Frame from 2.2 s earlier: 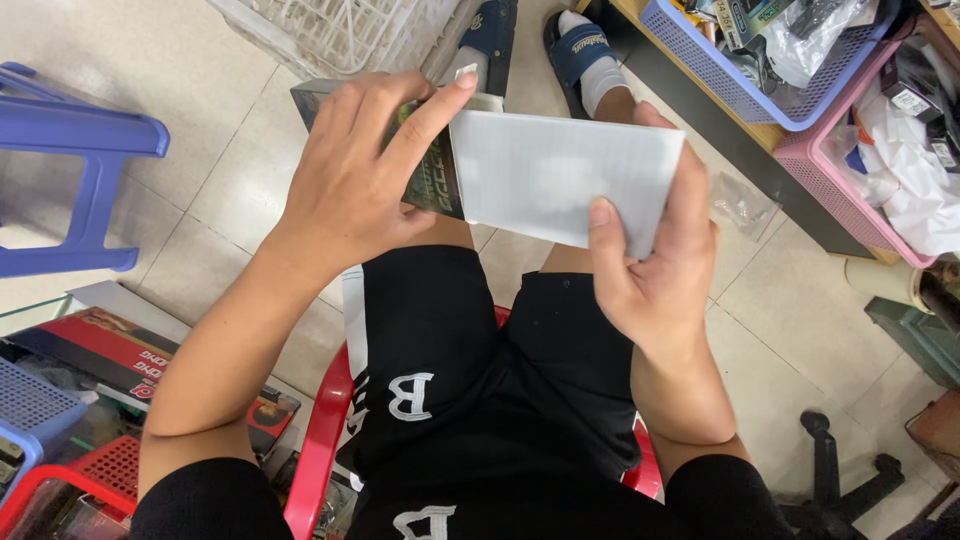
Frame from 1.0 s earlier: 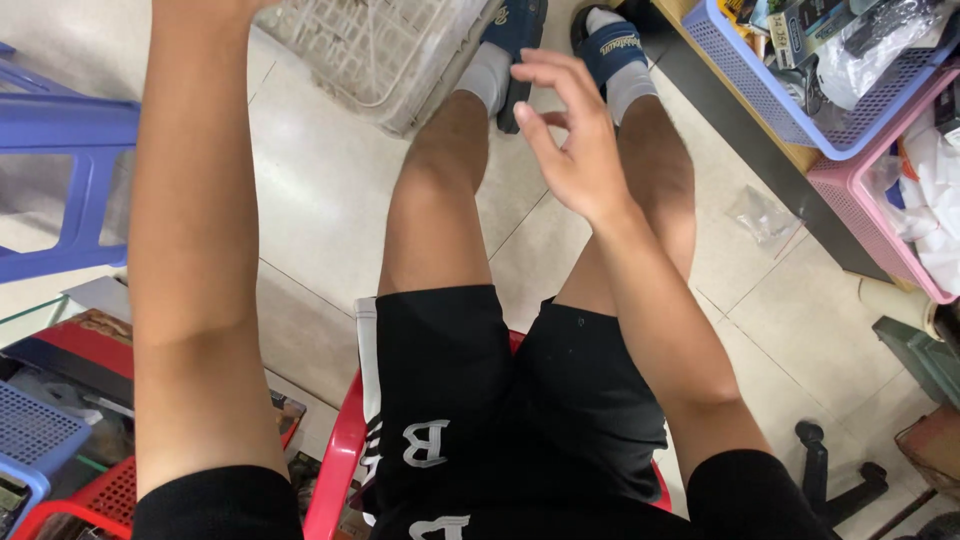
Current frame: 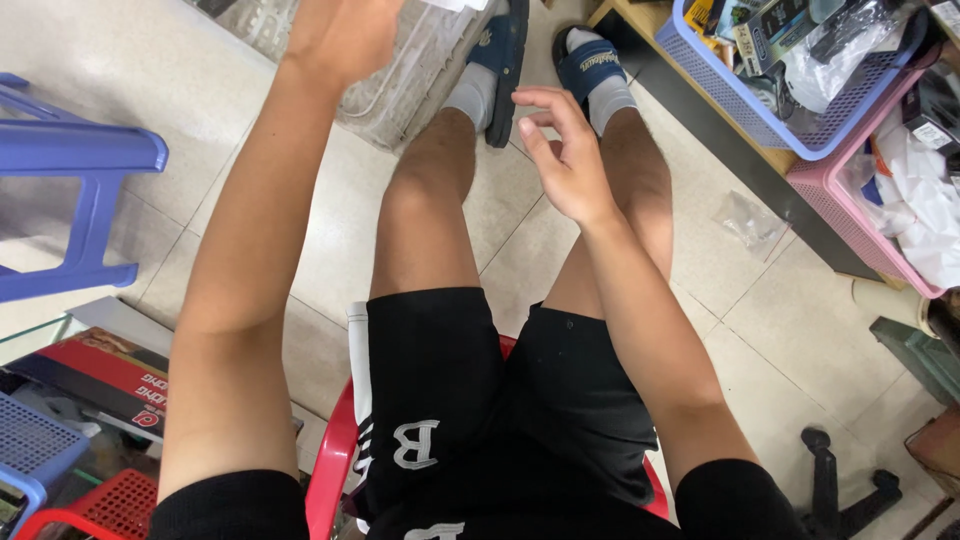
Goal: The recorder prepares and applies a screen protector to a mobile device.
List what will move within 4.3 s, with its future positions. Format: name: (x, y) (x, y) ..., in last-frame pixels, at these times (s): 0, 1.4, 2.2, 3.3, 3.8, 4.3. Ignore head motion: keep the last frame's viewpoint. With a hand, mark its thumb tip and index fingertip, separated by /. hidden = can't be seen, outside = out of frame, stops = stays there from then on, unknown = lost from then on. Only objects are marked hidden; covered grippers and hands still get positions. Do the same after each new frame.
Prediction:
white protective sleeve: (450, 4) (474, 492) outside outside outside outside
left hand: (386, 4)/(379, 14) outside/(472, 475) outside outside outside outside
right hand: (522, 124)/(516, 100) (573, 430)/(564, 409) outside outside outside outside

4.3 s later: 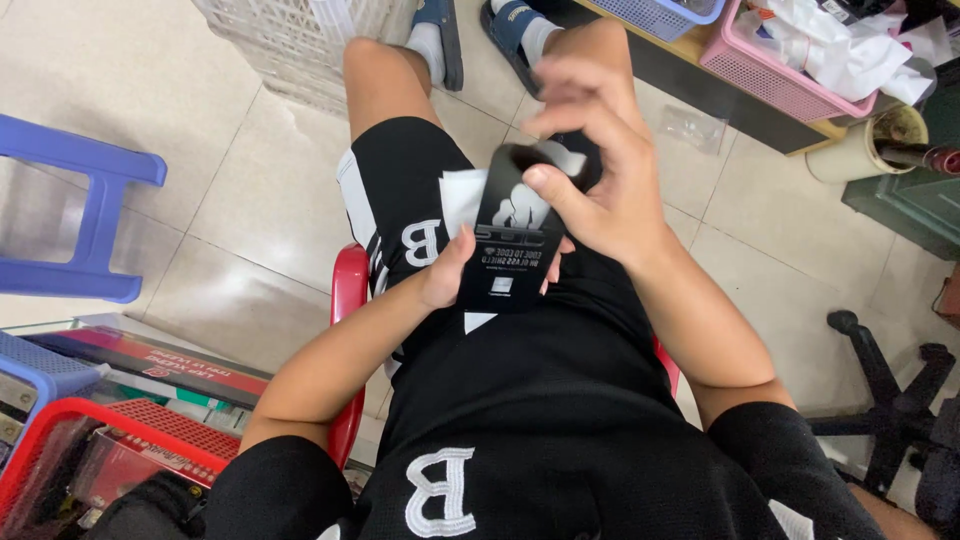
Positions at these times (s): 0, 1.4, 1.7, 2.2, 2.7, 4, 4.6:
white protective sleeve: (466, 218) (467, 206) (506, 221) (526, 234) (524, 237) (524, 233) (511, 225)
black printed glass screen protector: (518, 228) (517, 215) (559, 221) (758, 260) (711, 248) (537, 193) hidden
left hand: (456, 224)/(555, 243) (475, 230)/(535, 197) (503, 220)/(513, 207) (494, 220)/(502, 223) (516, 237)/(506, 212) (502, 215)/(506, 203) (498, 201)/(509, 189)
right hand: (527, 165)/(538, 141) (538, 186)/(537, 145) (579, 221)/(585, 204) (857, 262)/(958, 259) (783, 246)/(862, 231) (563, 198)/(567, 163) (544, 233)/(522, 183)

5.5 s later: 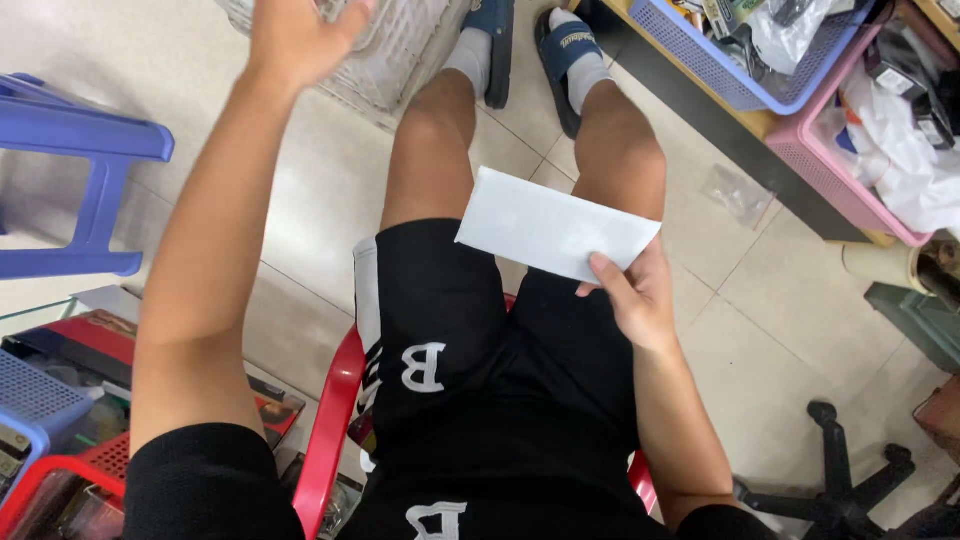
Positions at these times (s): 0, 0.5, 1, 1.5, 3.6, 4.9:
dark green cardboard box: hidden hidden hidden (406, 81) hidden (292, 205)
white protective sleeve: (552, 228) (506, 216) (549, 198) (601, 220) hidden hidden
right hand: (599, 256)/(613, 223) (555, 227)/(556, 211) (601, 225)/(601, 205) (647, 251)/(660, 237) (533, 139)/(525, 122) (648, 479)/(666, 486)

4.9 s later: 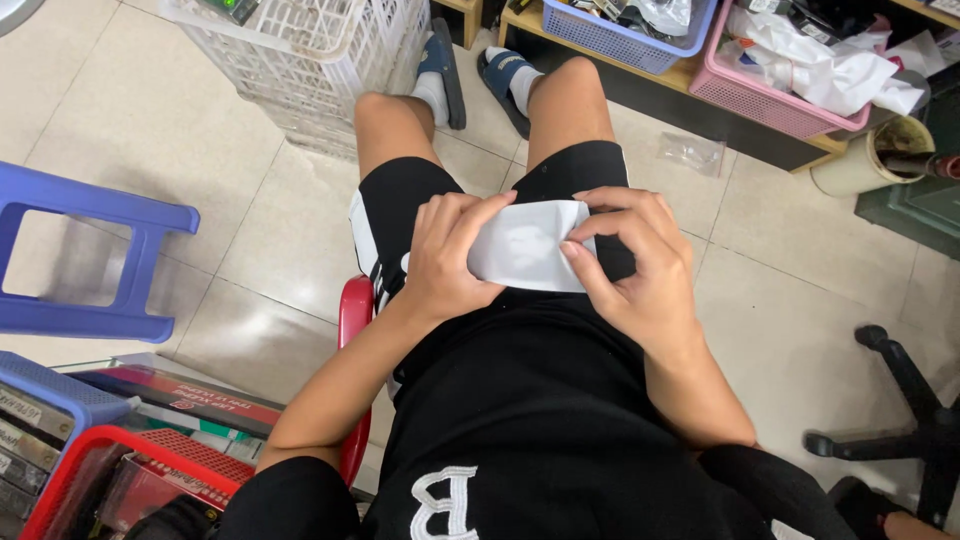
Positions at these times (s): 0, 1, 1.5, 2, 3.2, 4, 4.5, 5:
white protective sleeve: (528, 246) (521, 293) (517, 301) (525, 304) (476, 287) (485, 332) (494, 358) (503, 262)
black printed glass screen protector: hidden hidden hidden hidden (518, 274) (485, 218) (523, 267) (546, 264)
left hand: (510, 271)/(508, 195) (516, 325)/(558, 279) (522, 325)/(557, 301) (531, 326)/(563, 291) (464, 268)/(561, 261) (427, 202)/(518, 191) (480, 240)/(553, 262) (504, 267)/(521, 280)
right hand: (565, 248)/(575, 238) (562, 266)/(566, 268) (553, 294)/(551, 278) (554, 306)/(552, 295) (542, 213)/(537, 187) (503, 383)/(455, 317) (575, 290)/(509, 180) (577, 242)/(578, 217)

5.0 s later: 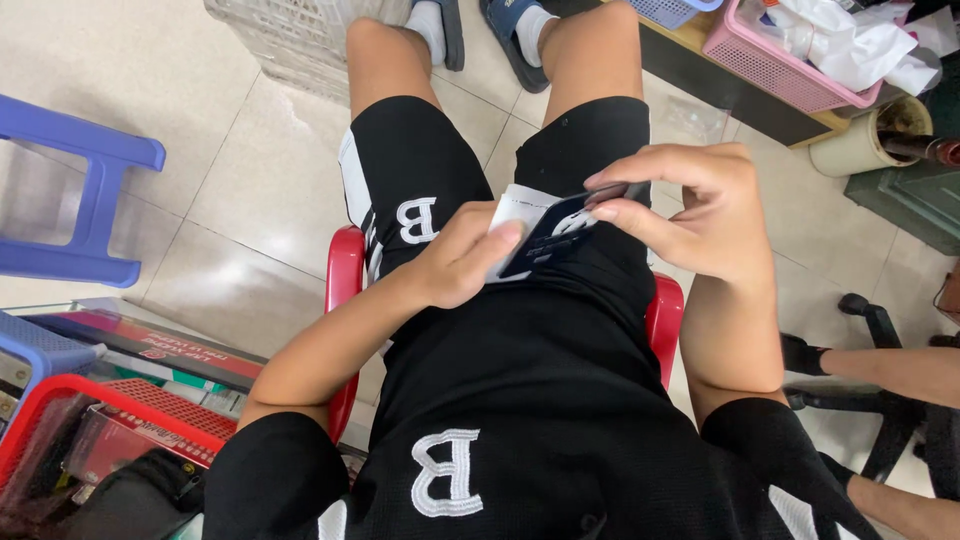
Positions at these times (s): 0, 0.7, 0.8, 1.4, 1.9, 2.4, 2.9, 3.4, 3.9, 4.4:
white protective sleeve: (513, 225) (530, 228) (530, 227) (532, 227) (515, 235) (508, 253) (529, 236) (521, 233) (538, 252) (534, 245)
black printed glass screen protector: (564, 228) (739, 225) (739, 222) (738, 214) (707, 246) (729, 228) (739, 253) (745, 226) (642, 292) (620, 291)
left hand: (515, 230)/(530, 245) (527, 226)/(525, 207) (527, 226)/(525, 205) (527, 228)/(530, 207) (495, 193)/(507, 209) (493, 213)/(499, 213) (531, 240)/(514, 221) (515, 218)/(513, 194) (540, 244)/(538, 194) (543, 240)/(543, 204)
right hand: (600, 206)/(604, 177) (875, 238)/(949, 206) (859, 239)/(959, 212) (833, 241)/(931, 209) (778, 229)/(805, 218) (823, 215)/(881, 185) (883, 271)/(880, 248) (880, 236)/(881, 215) (633, 238)/(616, 252) (584, 254)/(588, 251)

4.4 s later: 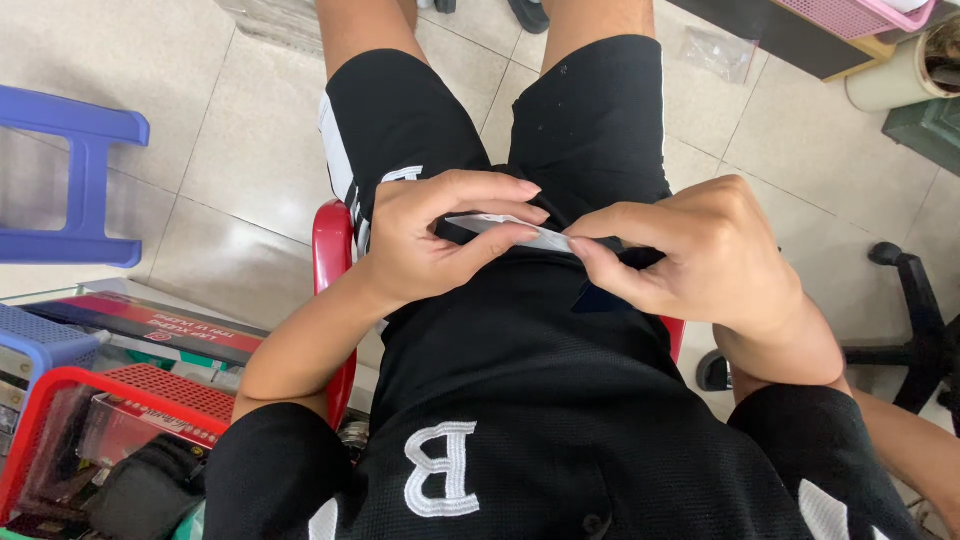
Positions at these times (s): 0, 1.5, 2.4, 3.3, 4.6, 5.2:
white protective sleeve: (521, 234) (551, 267) (558, 259) (564, 261) (565, 268) (564, 273)
black printed glass screen protector: (618, 282) (674, 293) (736, 278) (732, 282) hidden (699, 349)
left hand: (529, 229)/(527, 189) (532, 285)/(524, 258) (546, 274)/(527, 244) (556, 269)/(542, 243) (552, 282)/(552, 249) (559, 287)/(564, 253)
right hand: (577, 241)/(582, 237) (797, 205)/(722, 206) (825, 311)/outside (872, 215)/(921, 209) (603, 298)/(618, 290) (582, 288)/(578, 267)

